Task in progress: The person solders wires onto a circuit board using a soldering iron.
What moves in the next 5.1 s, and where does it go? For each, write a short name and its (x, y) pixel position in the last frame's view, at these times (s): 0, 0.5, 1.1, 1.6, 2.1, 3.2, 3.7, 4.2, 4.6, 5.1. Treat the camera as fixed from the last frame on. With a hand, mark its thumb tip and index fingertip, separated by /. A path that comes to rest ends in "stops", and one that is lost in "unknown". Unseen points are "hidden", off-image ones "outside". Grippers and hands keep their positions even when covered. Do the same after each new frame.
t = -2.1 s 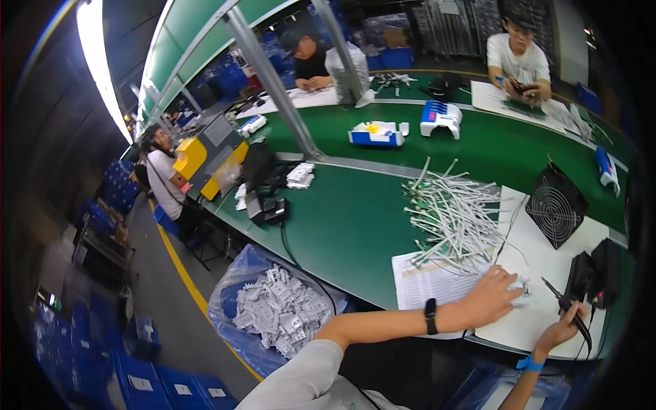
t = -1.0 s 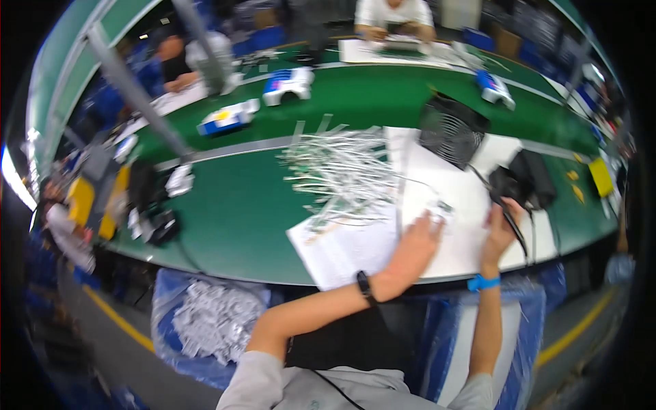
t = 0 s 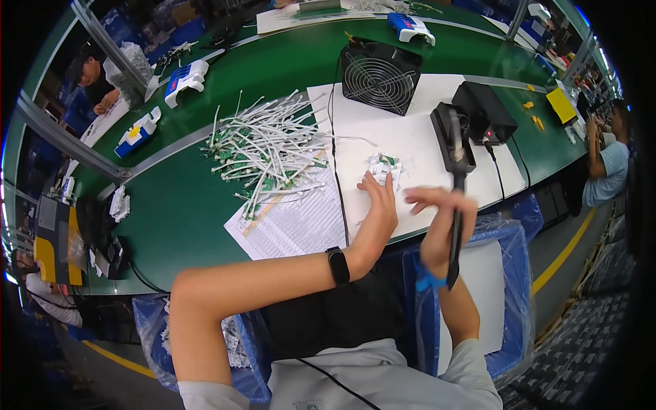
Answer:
black soldering iron: (458, 190) (391, 251) (459, 154) (457, 147) (454, 147) (438, 167) (439, 164) (427, 167) (424, 165) (431, 165)
right hand: (442, 201)/(439, 192) (361, 294)/(370, 278) (460, 159)/(459, 134) (452, 146)/(455, 135) (458, 148)/(460, 145) (444, 156)/(447, 164) (448, 151)/(449, 162) (434, 160)/(438, 166) (428, 158)/(433, 164) (440, 154)/(442, 162)

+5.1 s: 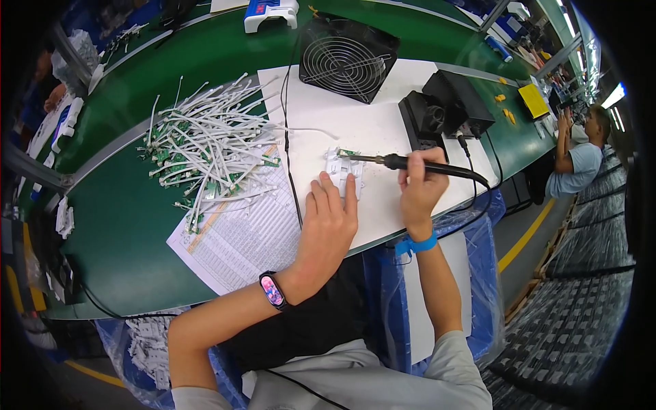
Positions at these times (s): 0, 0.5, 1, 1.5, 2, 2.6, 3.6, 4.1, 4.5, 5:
black soldering iron: (400, 162) (419, 152) (487, 142) (454, 116) (447, 109) (456, 125) stops
white plastic part with green circuit board and wire: (343, 166) (343, 163) (344, 157) (348, 158) (346, 159) (360, 153) (100, 120) stops
left hand: (331, 209)/(344, 173) (332, 206)/(345, 172) (336, 201)/(344, 171) (339, 202)/(346, 172) (340, 201)/(345, 173) (360, 189)/(340, 149) (120, 146)/(95, 141) (130, 169)/(109, 156) (130, 177)/(109, 163) (137, 198)/(114, 187)
right hand: (410, 150)/(412, 159) (429, 145)/(426, 150) (490, 133)/(487, 137) (441, 105)/(445, 109) (435, 101)/(442, 105) (424, 145)/(422, 146) (517, 148)/(504, 146) (481, 103)/(466, 98) (477, 101)/(470, 100) (485, 223)/(477, 207)

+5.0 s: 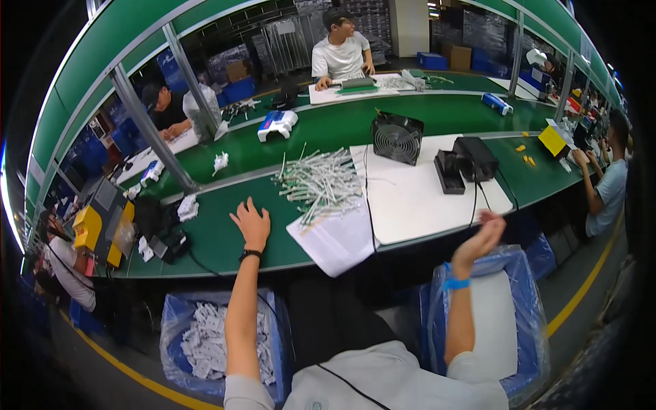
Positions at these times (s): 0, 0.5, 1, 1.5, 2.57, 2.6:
black smartphone: (170, 212) (170, 212) (170, 212) (175, 210) (282, 161) (295, 167)
left hand: (263, 210)/(248, 198) (280, 235)/(256, 225) (281, 260)/(264, 248) (176, 217)/(170, 212) (243, 180)/(241, 179) (252, 188)/(248, 182)
right hand: (489, 220)/(483, 212) (325, 350)/(326, 335) (341, 330)/(343, 324) (345, 327)/(347, 324) (341, 331)/(342, 327) (340, 331)/(341, 327)

